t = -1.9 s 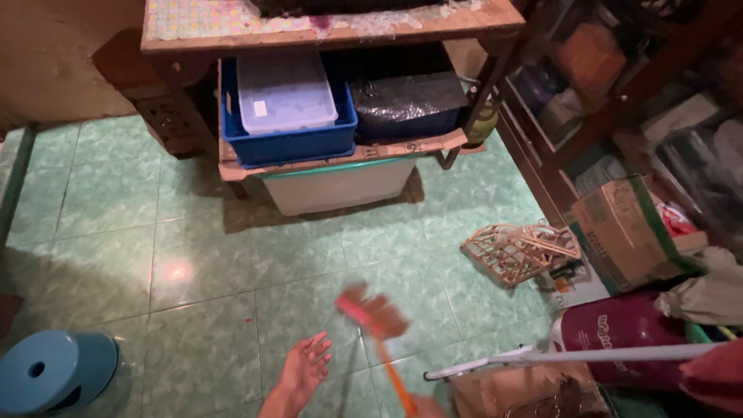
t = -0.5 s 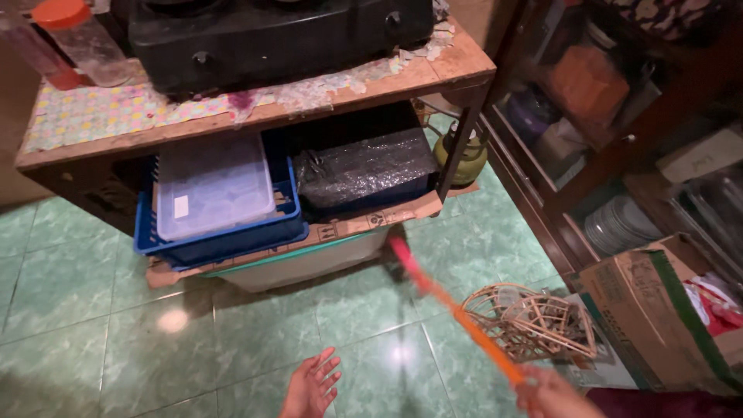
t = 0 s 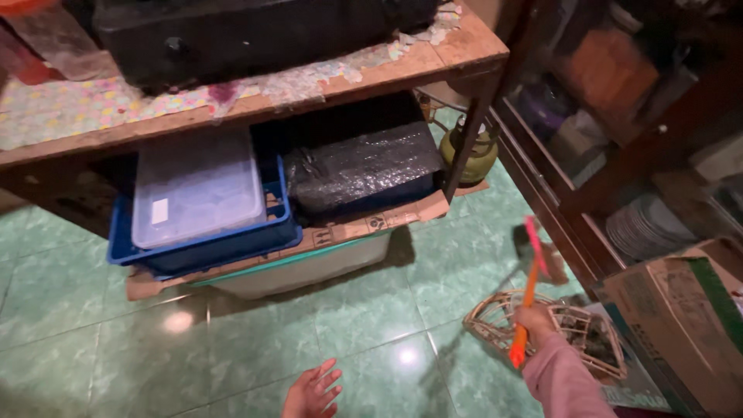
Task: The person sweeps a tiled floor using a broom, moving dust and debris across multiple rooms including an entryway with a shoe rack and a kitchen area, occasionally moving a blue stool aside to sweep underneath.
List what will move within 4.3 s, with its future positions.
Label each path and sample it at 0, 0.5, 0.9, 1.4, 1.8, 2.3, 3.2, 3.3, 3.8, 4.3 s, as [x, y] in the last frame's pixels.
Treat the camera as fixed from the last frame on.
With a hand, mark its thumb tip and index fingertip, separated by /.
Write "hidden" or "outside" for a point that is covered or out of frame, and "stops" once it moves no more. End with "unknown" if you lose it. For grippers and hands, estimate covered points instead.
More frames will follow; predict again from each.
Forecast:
broom with orange handle and pink head: [531, 284] [481, 327] [525, 273] [443, 342] [421, 277] [422, 368] [363, 411] [352, 409] [372, 402] outside
left hand: [320, 365]/[335, 359] [350, 347]/[367, 342] [373, 333]/[390, 328] [350, 349]/[366, 343] [340, 351]/[356, 345] [321, 355]/[339, 344] outside/[249, 406] outside/[234, 409] outside outside
right hand: [513, 306]/[512, 308] [522, 413]/[516, 389] [513, 313]/[512, 315] outside/[468, 401] [428, 318]/[435, 296] outside outside outside outside outside

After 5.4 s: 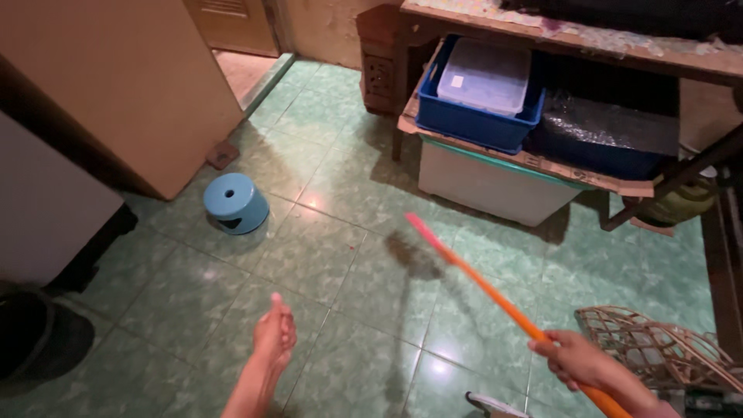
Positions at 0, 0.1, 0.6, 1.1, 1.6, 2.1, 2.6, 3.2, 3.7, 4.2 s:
broom with orange handle and pink head: [492, 293] [504, 288] [371, 368] [441, 250] [392, 267] [424, 199] [385, 257] [417, 230] [363, 205] [384, 138]
left hand: [275, 301]/[289, 313] [262, 301]/[286, 317] [249, 313]/[283, 305] [281, 265]/[288, 262] [261, 257]/[275, 258] [297, 233]/[295, 225] [287, 242]/[287, 236] [262, 235]/[270, 251] [278, 219]/[278, 216] [302, 180]/[299, 181]
right hand: [530, 347]/[530, 346] [522, 340]/[526, 342] [415, 383]/[407, 377] [480, 289]/[478, 287] [416, 291]/[419, 297] [447, 230]/[451, 234] [425, 266]/[427, 270] [422, 258]/[427, 261] [412, 220]/[414, 223] [396, 157]/[396, 153]

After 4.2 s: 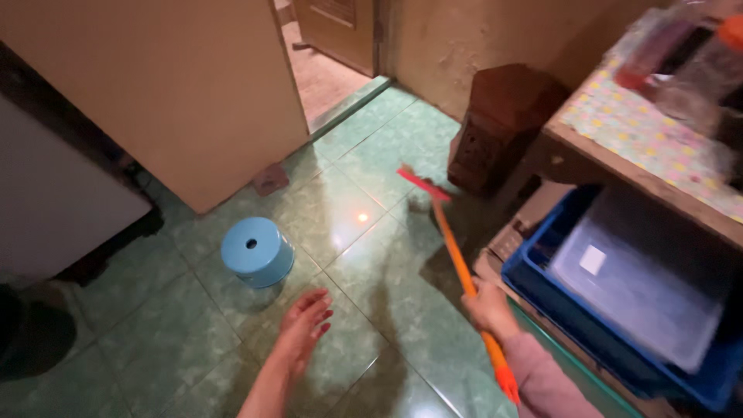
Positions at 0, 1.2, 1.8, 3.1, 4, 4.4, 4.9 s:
broom with orange handle and pink head: [457, 258] [445, 264] [342, 387] [433, 259] [429, 193] [417, 252] [393, 241]
left hand: [327, 303]/[325, 294] [258, 360]/[253, 346] [205, 414]/[199, 392] [295, 294]/[290, 280] [331, 229]/[329, 224] [298, 264]/[297, 257] [265, 302]/[263, 293]
right hand: [465, 295]/[466, 284] [454, 308]/[454, 308] outside/[398, 414] [466, 296]/[464, 295] [441, 215]/[443, 216] [482, 264]/[472, 263] [398, 273]/[401, 272]

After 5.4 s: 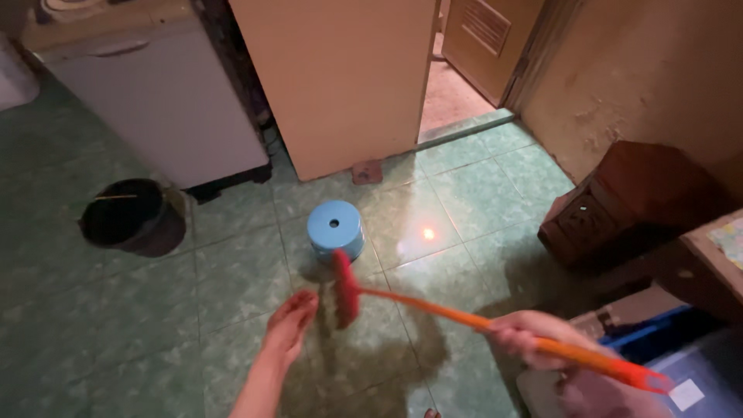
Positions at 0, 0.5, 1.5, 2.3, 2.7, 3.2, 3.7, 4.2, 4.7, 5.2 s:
broom with orange handle and pink head: [441, 311] [434, 321] [566, 179] [561, 180] [555, 215] [543, 249] [572, 231] [489, 292] [456, 288] [489, 265]
left hand: [308, 305]/[308, 295] [266, 297]/[283, 310] [430, 197]/[438, 198] [447, 209]/[452, 211] [465, 206]/[471, 210] [463, 212]/[469, 216] [421, 228]/[429, 231] [370, 249]/[378, 250] [353, 267]/[354, 263] [350, 258]/[353, 255]
right hand: [494, 331]/[504, 334] [432, 343]/[430, 347] [590, 209]/[591, 212] [577, 200]/[570, 199] [560, 240]/[562, 241] [552, 270]/[552, 272] [565, 269]/[565, 264] [538, 341]/[537, 333] [465, 324]/[463, 317] [528, 286]/[517, 282]

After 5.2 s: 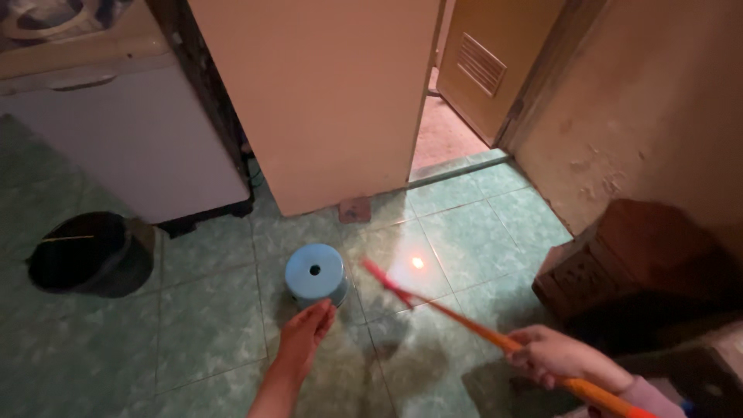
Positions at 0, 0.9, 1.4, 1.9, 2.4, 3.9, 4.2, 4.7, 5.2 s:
broom with orange handle and pink head: [470, 324] [429, 283] [469, 309] outside [300, 370] [341, 289] [325, 282] [313, 341] [329, 392]
left hand: [319, 308]/[325, 304] [300, 335]/[321, 333] [277, 368]/[297, 364] outside outside/[250, 412] outside/[235, 403] outside/[227, 406] outside outside
right hand: [511, 354]/[500, 346] [453, 316]/[453, 315] [504, 349]/[503, 346] outside outside/[340, 399] [378, 331]/[372, 315] [345, 313]/[346, 305] [376, 378]/[366, 362] outside

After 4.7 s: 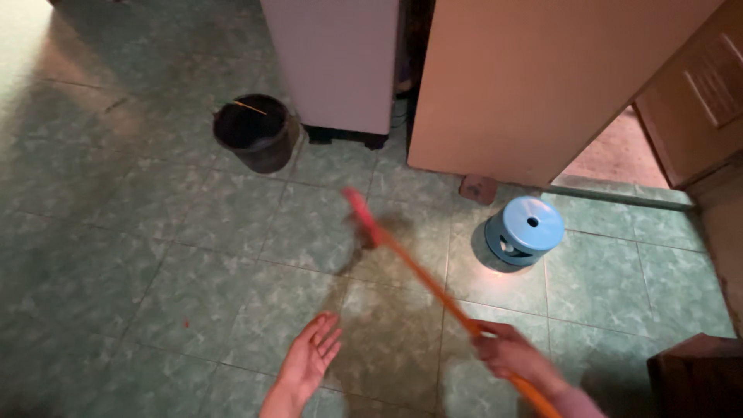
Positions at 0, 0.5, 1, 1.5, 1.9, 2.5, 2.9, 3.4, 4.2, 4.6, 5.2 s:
broom with orange handle and pink head: [430, 282] [430, 332] [478, 339] [373, 359] [459, 369] [329, 396] [362, 396] outside outside [182, 410] [130, 370]
left hand: [317, 323]/[327, 314] [288, 349]/[297, 336] [253, 369]/[263, 352] [255, 393]/[262, 373] outside outside outside outside outside outside outside
right hand: [479, 348]/[469, 328] [420, 361]/[423, 362] [498, 389]/[498, 396] [412, 366]/[403, 374] [489, 411]/[492, 417] [358, 388]/[361, 390] outside outside outside outside/[226, 415] [147, 381]/[161, 382]

